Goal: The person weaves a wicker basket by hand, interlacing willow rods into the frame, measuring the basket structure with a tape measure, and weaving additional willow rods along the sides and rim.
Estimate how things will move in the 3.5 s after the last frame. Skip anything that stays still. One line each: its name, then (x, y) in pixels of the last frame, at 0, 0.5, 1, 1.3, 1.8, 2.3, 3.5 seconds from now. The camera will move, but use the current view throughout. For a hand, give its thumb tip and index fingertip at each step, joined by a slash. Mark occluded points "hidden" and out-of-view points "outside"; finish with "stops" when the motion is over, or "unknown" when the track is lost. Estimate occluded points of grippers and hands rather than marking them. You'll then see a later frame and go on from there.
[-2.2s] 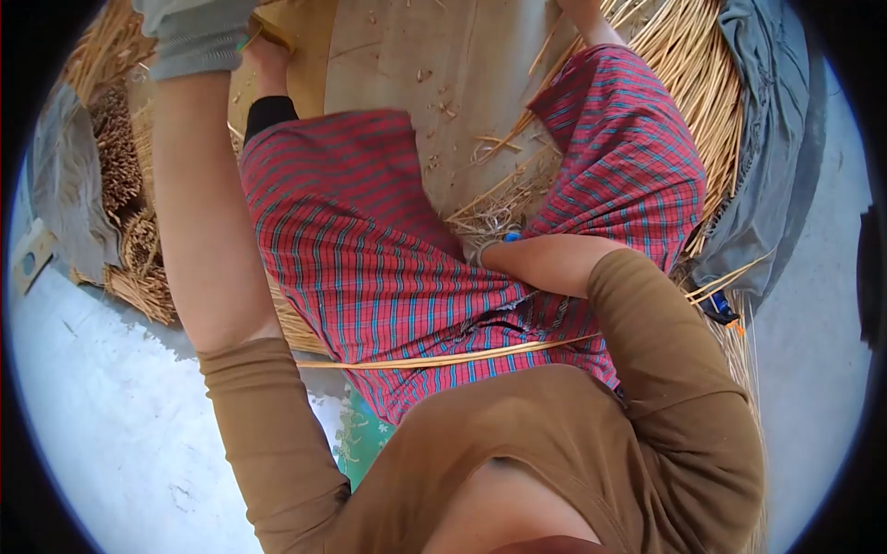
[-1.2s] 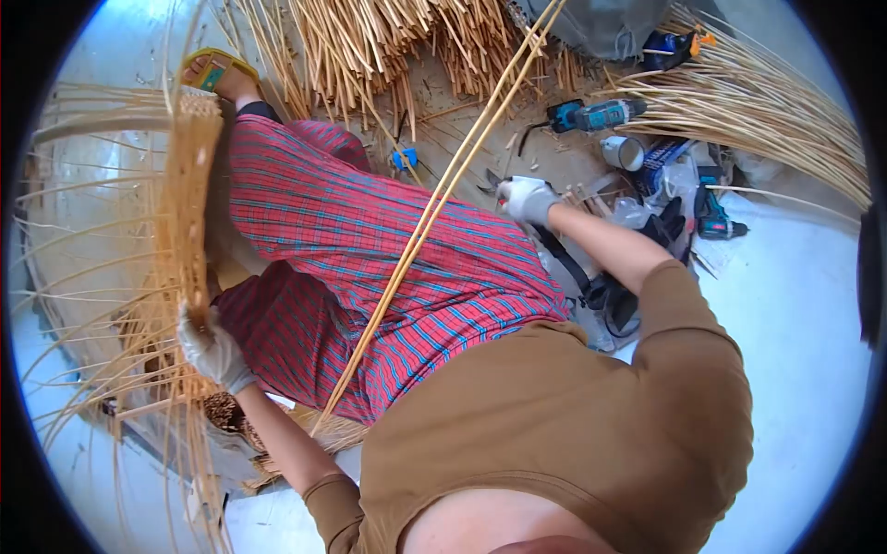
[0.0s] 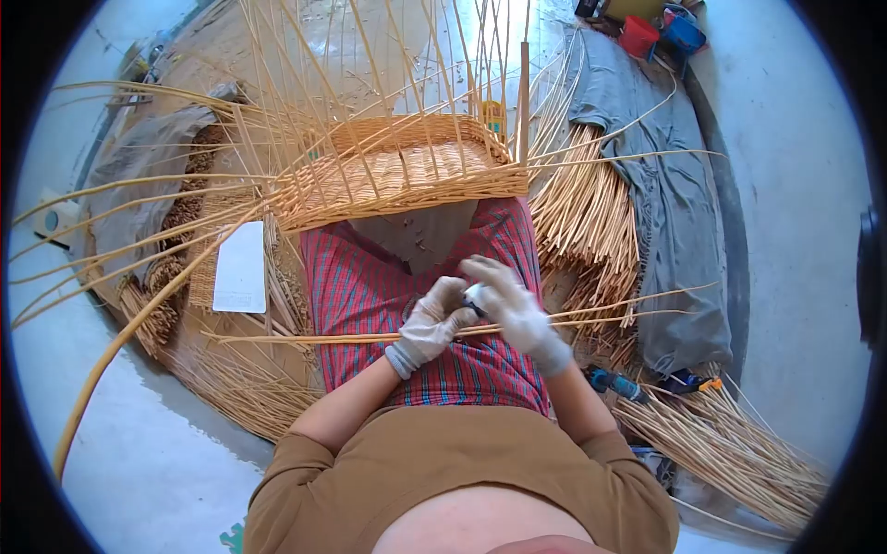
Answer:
blue tape measure: (473, 298) (435, 285) (495, 72) (396, 73) (456, 63) (552, 65) (524, 201)
left hand: (471, 312)/(469, 292) (393, 267)/(396, 272) (218, 123)/(216, 118) (221, 124)/(235, 114) (244, 125)/(245, 122) (235, 111)/(240, 108) (303, 103)/(277, 90)
right hand: (485, 301)/(479, 267) (420, 279)/(424, 250) (490, 67)/(488, 67) (378, 64)/(386, 64) (436, 56)/(444, 57) (546, 65)/(538, 59) (525, 194)/(520, 197)

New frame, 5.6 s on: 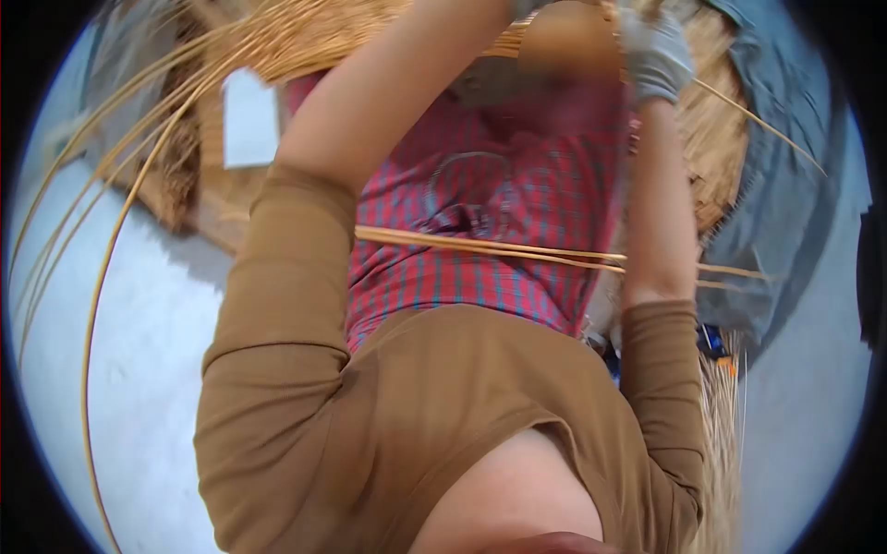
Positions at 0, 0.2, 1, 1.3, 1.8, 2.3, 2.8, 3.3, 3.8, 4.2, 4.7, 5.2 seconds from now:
unfinished wicker basket: (374, 28) (411, 33) (465, 10) stops
pair of willow rods: (513, 251) (513, 251) (772, 264) (717, 215) (767, 144) (764, 130) stops
left hand: outside (325, 188)/(369, 97) (719, 296)/(753, 254) (548, 218)/(559, 220) (539, 194)/(551, 211) (528, 194)/(545, 212) (520, 194)/(540, 213) (518, 195)/(539, 216) (517, 201)/(536, 219) (519, 197)/(541, 216) (519, 199)/(541, 218) (515, 199)/(532, 220)
right hand: (623, 3)/(648, 18) (613, 8)/(650, 9) (759, 265)/(751, 244) (716, 209)/(708, 208) (728, 149)/(737, 151) (619, 88)/(623, 90) (633, 91)/(637, 89) (618, 86)/(627, 96) (623, 90)/(640, 77) (622, 96)/(626, 98) (620, 90)/(626, 94) (619, 88)/(619, 92)

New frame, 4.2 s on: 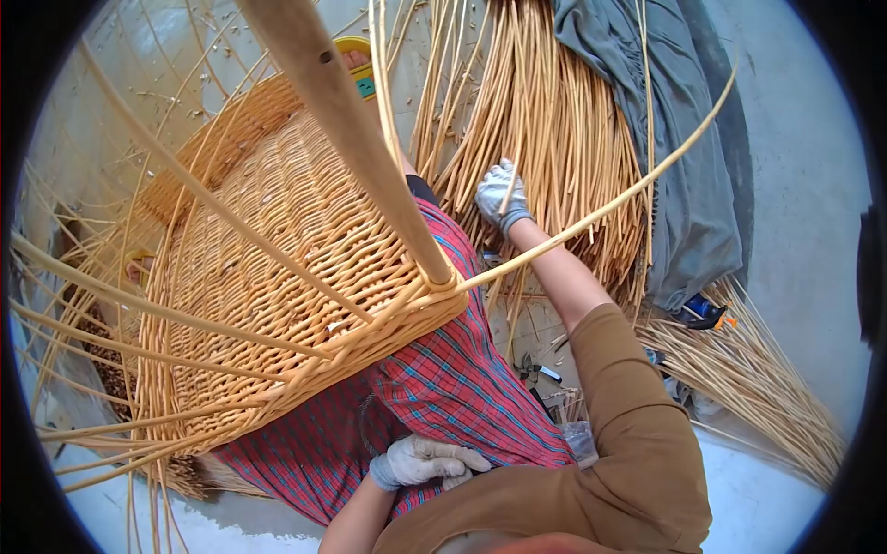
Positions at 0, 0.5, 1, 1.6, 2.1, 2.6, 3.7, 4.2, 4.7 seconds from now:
bunch of willow rods: hidden hidden hidden (506, 145) (477, 132) (519, 190) (485, 289) (487, 288) (486, 281)
left hand: (457, 465)/(484, 460) (457, 467)/(485, 462) (454, 468)/(478, 465) (452, 472)/(474, 466) (448, 469)/(476, 464) (450, 472)/(480, 465) (474, 410)/(481, 377) (487, 410)/(489, 373) (490, 411)/(493, 372)
right hand: (484, 192)/(489, 190) (479, 187)/(486, 183) (476, 186)/(478, 186) (470, 180)/(470, 178) (441, 188)/(442, 180) (510, 229)/(511, 234) (513, 146)/(507, 130) (513, 148)/(516, 145) (487, 147)/(496, 152)

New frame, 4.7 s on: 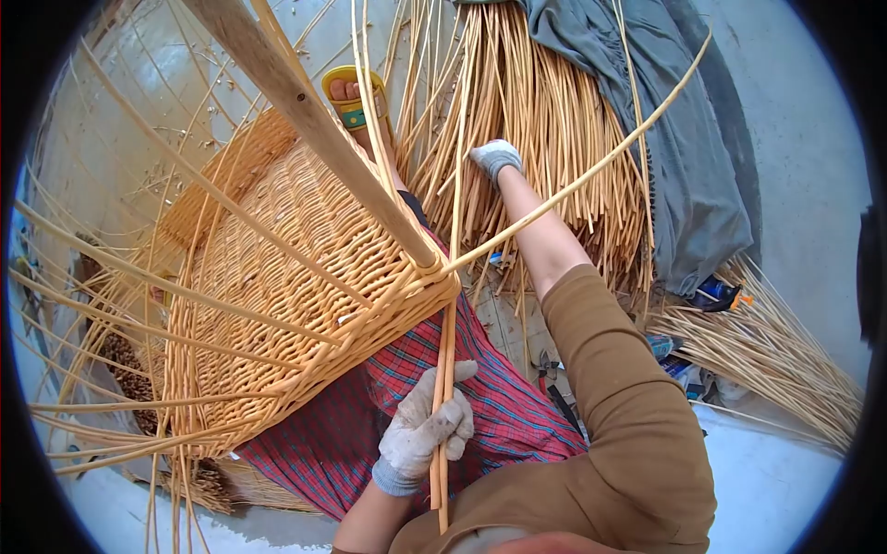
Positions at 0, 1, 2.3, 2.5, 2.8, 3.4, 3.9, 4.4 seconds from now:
bunch of willow rods: (452, 284) (474, 319) (442, 317) (442, 319) (439, 320) (446, 311) (447, 307) (451, 302)
left hand: (456, 405)/(468, 369) (472, 410)/(481, 373) (436, 413)/(461, 367) (419, 413)/(457, 369) (422, 412)/(457, 367) (424, 411)/(459, 367) (434, 417)/(464, 366) (438, 423)/(464, 370)
right hand: (474, 150)/(486, 153) (504, 350)/(491, 341) (458, 223)/(466, 241) (509, 155)/(517, 161) (481, 288)/(486, 285) (441, 218)/(438, 219) (421, 215)/(428, 216) (459, 221)/(457, 223)

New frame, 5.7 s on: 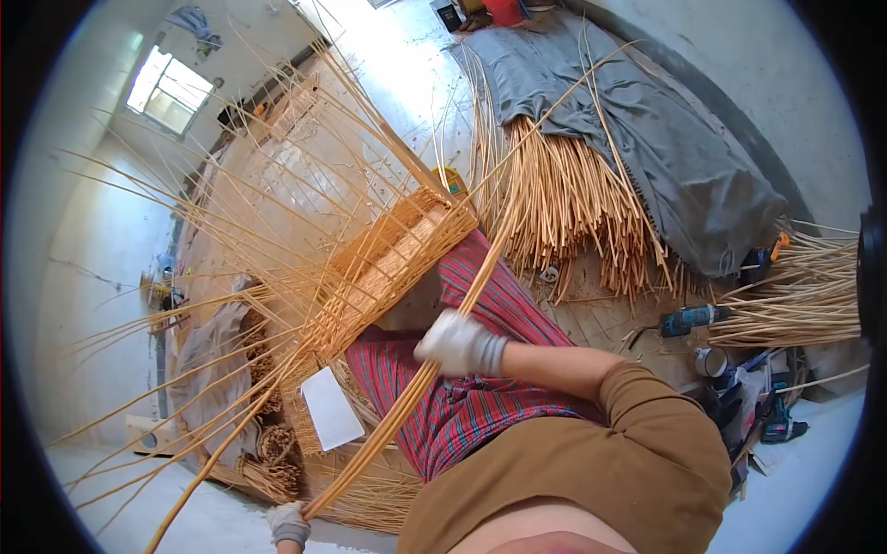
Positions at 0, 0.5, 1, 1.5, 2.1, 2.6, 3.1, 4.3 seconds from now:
bunch of willow rods: (446, 339) (508, 332) (456, 366) (480, 351) stops
single willow rod: hidden hidden (383, 330) (398, 217) (387, 238) (302, 236) (377, 218) (395, 208)
left hand: (312, 519)/(309, 518) (347, 440)/(345, 431) (361, 379)/(359, 369) (409, 335)/(401, 328) (381, 271)/(392, 276) (385, 268)/(396, 276) (391, 257)/(396, 272) (410, 281)/(408, 274)
right hand: (439, 359)/(441, 356) (481, 350)/(483, 343) (429, 329)/(417, 323) (433, 192)/(436, 187) (452, 209)/(454, 207) (318, 219)/(303, 208) (440, 204)/(435, 228) (480, 215)/(476, 220)

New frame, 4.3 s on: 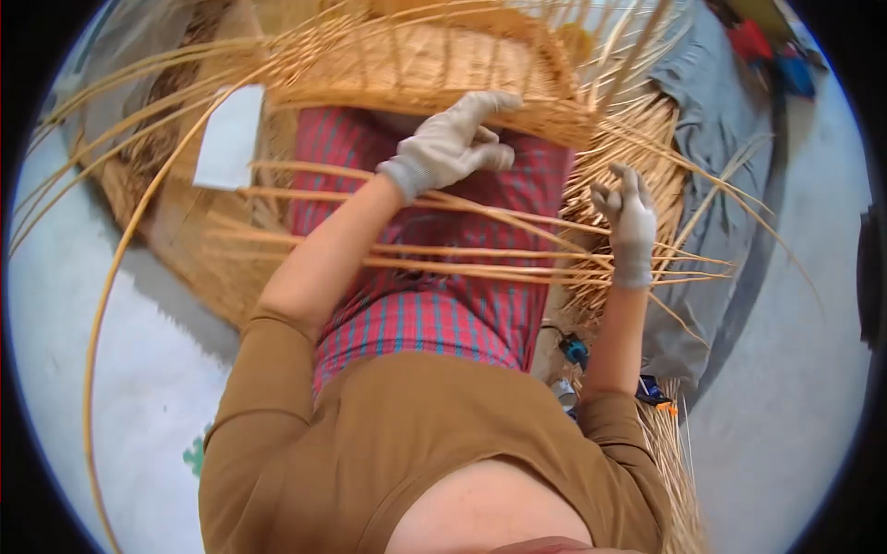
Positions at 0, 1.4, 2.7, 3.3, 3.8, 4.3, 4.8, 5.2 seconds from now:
unfinished wicker basket: (430, 69) (430, 69) (421, 54) (423, 58) (434, 56) (445, 56) (451, 62) (457, 60)
single willow rod: (665, 152) (665, 152) (665, 152) (665, 152) (665, 152) (665, 152) (665, 152) (737, 176)
single willow rod: hidden (604, 191) (622, 113) (484, 13) (580, 99) (586, 18) (682, 134) (702, 165)
left hand: (498, 137)/(498, 121) (373, 111)/(397, 87) (429, 83)/(422, 95) (431, 75)/(416, 85) (453, 74)/(424, 90) (516, 88)/(503, 101) (526, 66)/(502, 52) (565, 85)/(563, 83)
right hand: (625, 173)/(612, 164) (602, 188)/(619, 180) (567, 97)/(576, 95) outside (569, 101)/(527, 105) (573, 20)/(584, 12) (655, 122)/(634, 111) (660, 139)/(676, 141)

